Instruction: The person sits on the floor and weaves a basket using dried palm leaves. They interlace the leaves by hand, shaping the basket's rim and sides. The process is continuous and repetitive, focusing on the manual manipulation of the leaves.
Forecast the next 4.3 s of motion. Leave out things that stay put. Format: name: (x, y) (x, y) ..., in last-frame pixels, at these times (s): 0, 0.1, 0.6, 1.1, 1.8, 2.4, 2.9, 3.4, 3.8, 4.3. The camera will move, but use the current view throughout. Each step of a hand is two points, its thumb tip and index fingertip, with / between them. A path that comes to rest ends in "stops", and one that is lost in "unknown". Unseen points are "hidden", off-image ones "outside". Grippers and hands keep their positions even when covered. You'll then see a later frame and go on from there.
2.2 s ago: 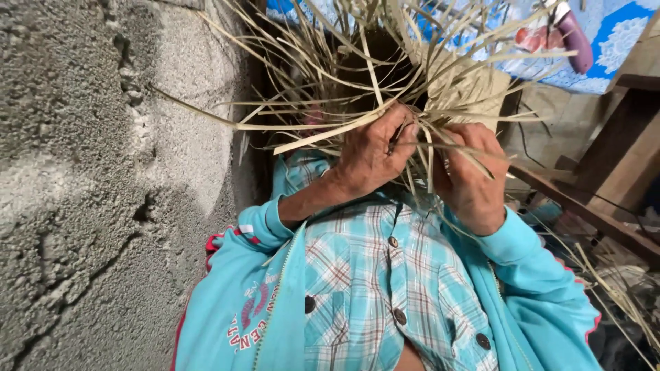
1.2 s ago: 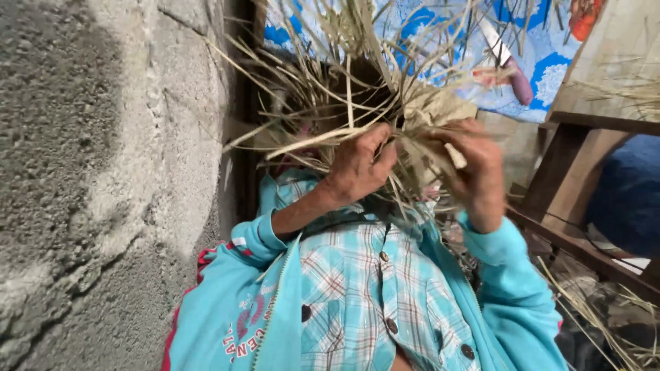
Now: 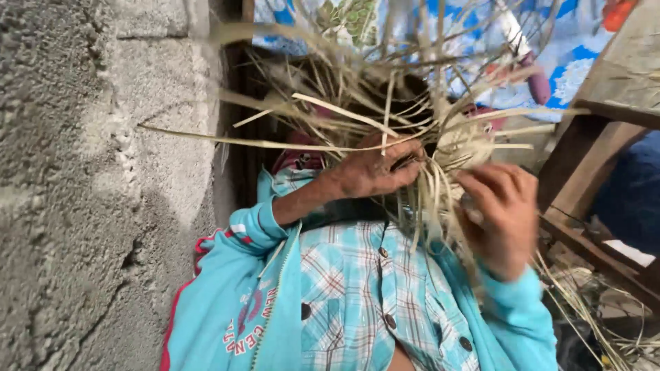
partly woven palm-leaf basket: (404, 134) (403, 125) (357, 98) (392, 104) (396, 98) (396, 96) (385, 98) (387, 104) (391, 106) (394, 102)
left hand: (417, 170)/(422, 151) (419, 165)/(418, 149) (382, 124)/(374, 137) (389, 130)/(392, 113) (384, 122)/(388, 121) (383, 118)/(384, 118) (370, 143)/(358, 143) (344, 136)/(339, 127) (355, 135)/(361, 129) (380, 160)/(380, 155)
right hand: (451, 205)/(462, 182) (429, 180)/(447, 142) (359, 23)/(376, 10) (532, 115)/(532, 107) (395, 125)/(392, 113) (401, 140)/(406, 131) (389, 135)/(391, 143) (378, 144)/(361, 123) (388, 173)/(374, 150) (393, 130)/(393, 129)

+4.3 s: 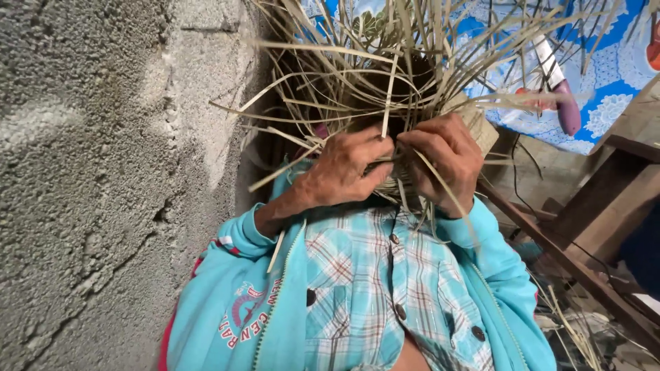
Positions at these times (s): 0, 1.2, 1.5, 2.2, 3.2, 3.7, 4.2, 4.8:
partly woven palm-leaf basket: (408, 113) (409, 120) (410, 119) (410, 121) (414, 118) (412, 121) (418, 126) (418, 124)
left hand: (389, 166)/(390, 161) (389, 146)/(390, 153) (392, 143)/(388, 147) (390, 149)/(385, 152) (397, 160)/(396, 159) (398, 154)/(399, 157) (411, 168)/(409, 170) (403, 159)/(405, 160)
right hand: (401, 138)/(402, 137) (464, 123)/(468, 131) (457, 172)/(446, 170) (397, 146)/(403, 142) (406, 157)/(404, 152) (400, 180)/(403, 172) (423, 168)/(420, 178) (420, 159)/(416, 150)

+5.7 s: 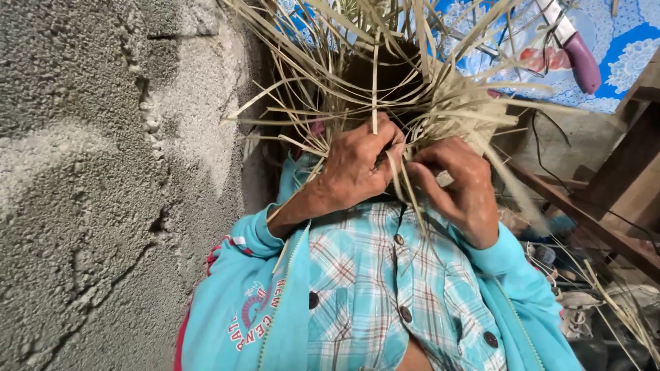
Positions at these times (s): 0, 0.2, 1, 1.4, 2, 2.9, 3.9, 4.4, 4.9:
partly woven palm-leaf basket: (402, 107) (405, 108) (407, 107) (408, 109) (407, 112) (411, 119) (413, 109) stops
left hand: (402, 140)/(397, 149) (403, 145)/(397, 151) (409, 142)/(408, 143) (407, 138)/(411, 142) (413, 140)/(408, 143) (416, 143)/(420, 143) (420, 130)/(416, 142) (425, 129)/(422, 135) (419, 129)/(411, 137)
right hand: (409, 166)/(412, 163) (419, 161)/(419, 155) (432, 149)/(425, 139) (416, 140)/(415, 132) (421, 162)/(422, 158) (437, 152)/(433, 141) (436, 161)/(433, 157) (429, 131)/(426, 118) (415, 181)/(426, 172)

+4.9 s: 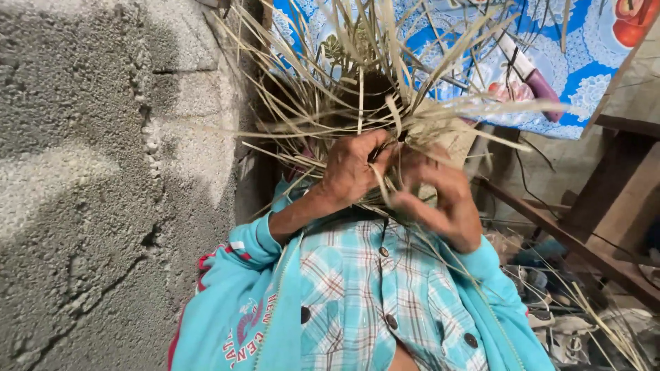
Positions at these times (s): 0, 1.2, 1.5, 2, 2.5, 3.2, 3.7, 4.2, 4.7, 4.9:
partly woven palm-leaf basket: (386, 132) (381, 138) (372, 136) (368, 141) (372, 139) (370, 143) (381, 138) (377, 141) stops
left hand: (394, 152)/(388, 159) (380, 163)/(371, 164) (356, 155)/(359, 158) (357, 173)/(368, 161) (367, 177)/(369, 169) (377, 173)/(371, 171) (380, 168)/(374, 171) (374, 173)/(380, 167) (375, 171)/(390, 169) (381, 176)/(386, 168)
right hand: (390, 198)/(400, 191) (340, 248)/(329, 236) (376, 192)/(369, 187) (363, 191)/(350, 182) (382, 170)/(373, 165) (392, 175)/(399, 177) (440, 147)/(457, 152) (392, 162)/(395, 161) (392, 177)/(393, 169) (396, 172)/(397, 164)

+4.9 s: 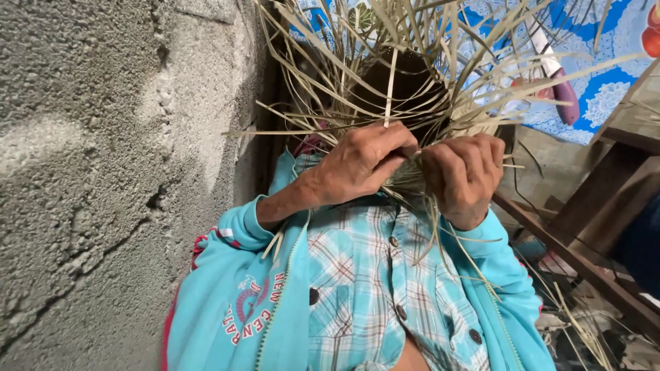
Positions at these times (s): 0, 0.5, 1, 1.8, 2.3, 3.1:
left hand: (406, 158)/(416, 149) (407, 144)/(408, 131) (406, 136)/(402, 136) (400, 149)/(403, 147) (395, 144)/(399, 143) (399, 148)/(396, 147)
right hand: (427, 154)/(427, 146) (426, 141)/(427, 141) (457, 143)/(459, 139) (408, 143)/(412, 143) (404, 141)/(408, 136) (397, 181)/(400, 175)

